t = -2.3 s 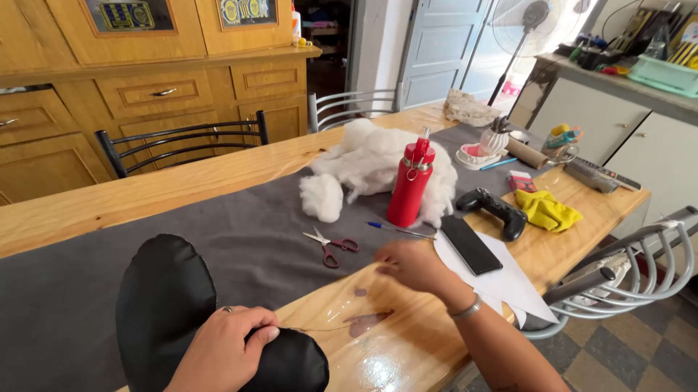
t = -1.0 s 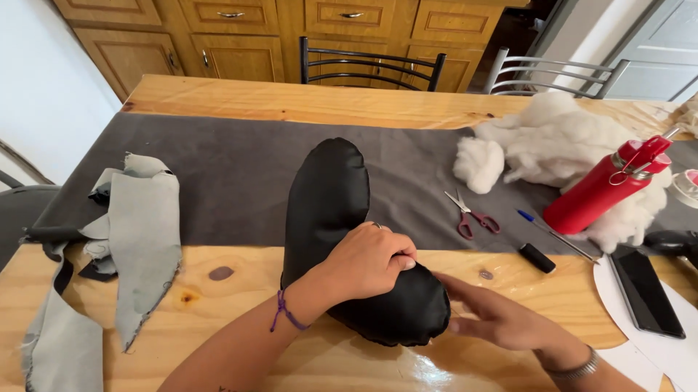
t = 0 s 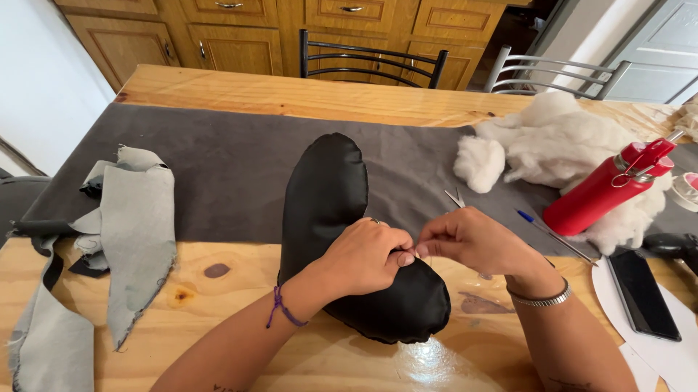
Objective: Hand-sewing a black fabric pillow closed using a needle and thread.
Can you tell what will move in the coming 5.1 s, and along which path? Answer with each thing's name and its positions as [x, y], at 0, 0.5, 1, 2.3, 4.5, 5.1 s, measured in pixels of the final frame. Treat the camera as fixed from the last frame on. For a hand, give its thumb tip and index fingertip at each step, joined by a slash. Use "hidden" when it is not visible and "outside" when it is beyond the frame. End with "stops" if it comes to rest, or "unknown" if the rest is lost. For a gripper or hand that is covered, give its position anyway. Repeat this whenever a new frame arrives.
black heart-shaped pillow: [336, 246] [334, 248] [337, 252] [339, 255] [317, 237] [339, 222]
sewing needle with black thread: [419, 252] [416, 232] [428, 276] [437, 239] hidden hidden
left hand: [406, 256]/[396, 264] [409, 260]/[401, 265] [404, 264]/[398, 272] [410, 275]/[393, 283] [369, 209]/[378, 207] [339, 163]/[346, 158]
right hand: [421, 250]/[422, 259] [422, 222]/[424, 241] [439, 295]/[430, 278] [436, 211]/[440, 231] unknown

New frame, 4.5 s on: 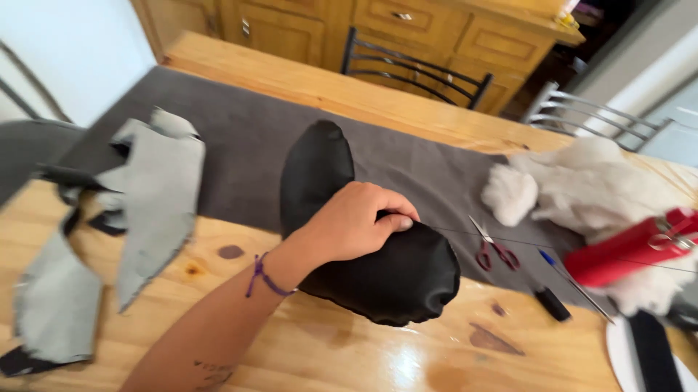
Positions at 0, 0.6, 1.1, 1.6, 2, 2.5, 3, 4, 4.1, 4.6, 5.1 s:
black heart-shaped pillow: [349, 240] [384, 230] [385, 232] [398, 241] [347, 225] [342, 235] [343, 257] [347, 252] [345, 251] [338, 253] [347, 254]
left hand: [410, 221]/[418, 221] [397, 169]/[405, 165] [394, 174]/[400, 171] [403, 178]/[410, 180] [397, 183]/[412, 184] [429, 250]/[440, 225] [401, 244]/[420, 223] [395, 316]/[376, 310] [391, 310]/[369, 309] [390, 311]/[368, 312] [389, 305]/[374, 306]

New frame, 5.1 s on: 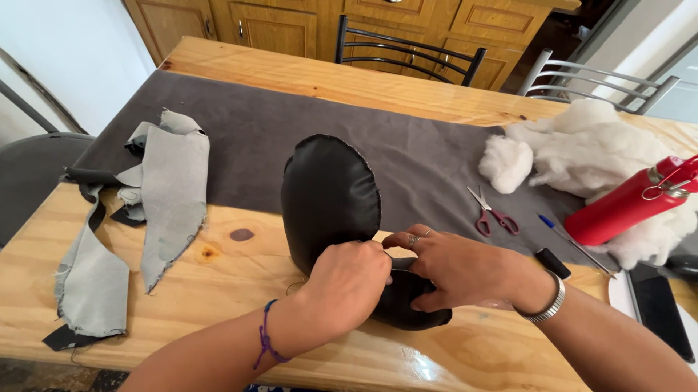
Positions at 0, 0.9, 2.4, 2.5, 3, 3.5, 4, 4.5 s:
black heart-shaped pillow: [347, 231] [345, 232] [343, 219] [349, 215] [352, 233] [352, 226] stops
left hand: [389, 275]/[376, 277] [387, 273]/[375, 275] [385, 250]/[371, 260] [389, 234]/[365, 249] [399, 223]/[395, 220] [354, 271]/[368, 235] [359, 277]/[367, 231] [362, 282]/[363, 233]
right hand: [418, 308]/[427, 291] [425, 316]/[430, 292] [432, 306]/[428, 278] [420, 312]/[419, 282] [391, 299]/[383, 282] [374, 323]/[375, 291] [379, 326]/[384, 297] [368, 319]/[386, 285]

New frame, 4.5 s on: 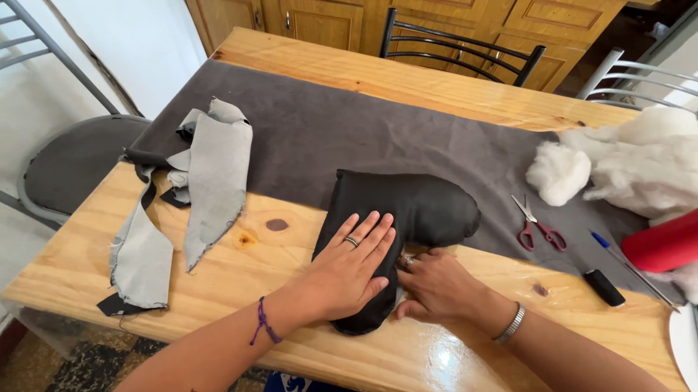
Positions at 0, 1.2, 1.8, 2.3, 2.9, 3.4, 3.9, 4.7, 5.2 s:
black heart-shaped pillow: [387, 224] [391, 230] [386, 215] [410, 176] [443, 138] [440, 168] [440, 155] [433, 161] [432, 164]
sewing needle with black thread: hidden [403, 292] [418, 257] [632, 148] [492, 188] [420, 208] [417, 222] [405, 223] [405, 223]
left hand: [388, 280]/[393, 231] [385, 281]/[394, 230] [396, 339]/[382, 299] [392, 222]/[392, 219] [394, 158]/[394, 159] [411, 181]/[398, 166] [409, 184]/[398, 178] [400, 196]/[396, 197] [402, 201]/[394, 203]
right hand: [391, 318]/[412, 286] [403, 296]/[407, 287] [426, 258]/[417, 271] [645, 175]/[642, 169] [551, 229]/[539, 229] [430, 205]/[416, 208] [425, 221]/[419, 211] [408, 232]/[406, 227] [407, 232]/[405, 230]

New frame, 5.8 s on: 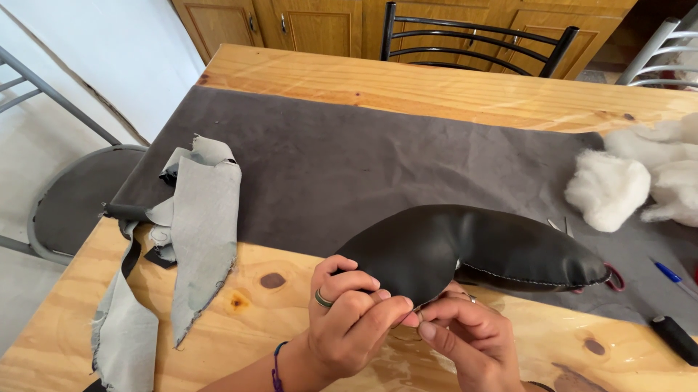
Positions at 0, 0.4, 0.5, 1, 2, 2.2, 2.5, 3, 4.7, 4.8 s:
black heart-shaped pillow: [447, 248] [446, 248] [447, 249] [448, 250] [450, 252] [448, 254] [449, 254] [457, 260] [443, 255] [436, 253]
sewing needle with black thread: [420, 316] [419, 314] [418, 313] [418, 309] [420, 312] [416, 307] [412, 294] [401, 288] hidden [580, 246]
left hand: [414, 303]/[404, 302] [416, 306]/[402, 301] [414, 306]/[401, 300] [416, 308]/[401, 302] [402, 295]/[405, 306] [416, 303]/[403, 305] [408, 296]/[395, 302] [396, 298]/[386, 293] [392, 272]/[391, 277] [391, 272]/[391, 274]
right hand: [423, 328]/[418, 322] [423, 326]/[418, 323] [422, 326]/[417, 323] [421, 325]/[418, 321] [416, 324]/[420, 322] [419, 321]/[428, 316] [409, 323]/[435, 307] [410, 269]/[409, 283] [608, 326]/[611, 295] [461, 313]/[466, 269]

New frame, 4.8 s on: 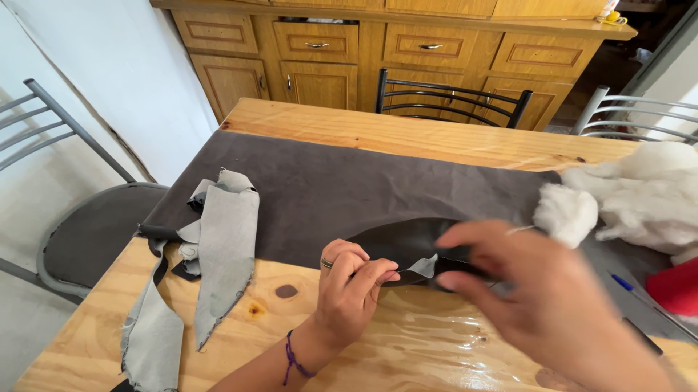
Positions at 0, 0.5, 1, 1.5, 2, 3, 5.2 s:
black heart-shaped pillow: [425, 247] [436, 249] [435, 251] [436, 251] [435, 251] [436, 251] [443, 258]
sewing needle with black thread: [519, 229] [401, 275] [402, 282] [391, 289] [373, 354] [431, 296] [393, 359]
left hand: [392, 264]/[392, 264] [392, 264]/[395, 261] [393, 264]/[396, 268] [393, 263]/[396, 269] [391, 264]/[394, 270] [396, 263]/[396, 267] [411, 292]/[405, 295]
right hand: [444, 284]/[446, 252] [418, 267]/[409, 272] [409, 288]/[410, 292] [394, 309]/[404, 293] [393, 379]/[398, 389] [431, 298]/[422, 309] [512, 355]/[496, 328]

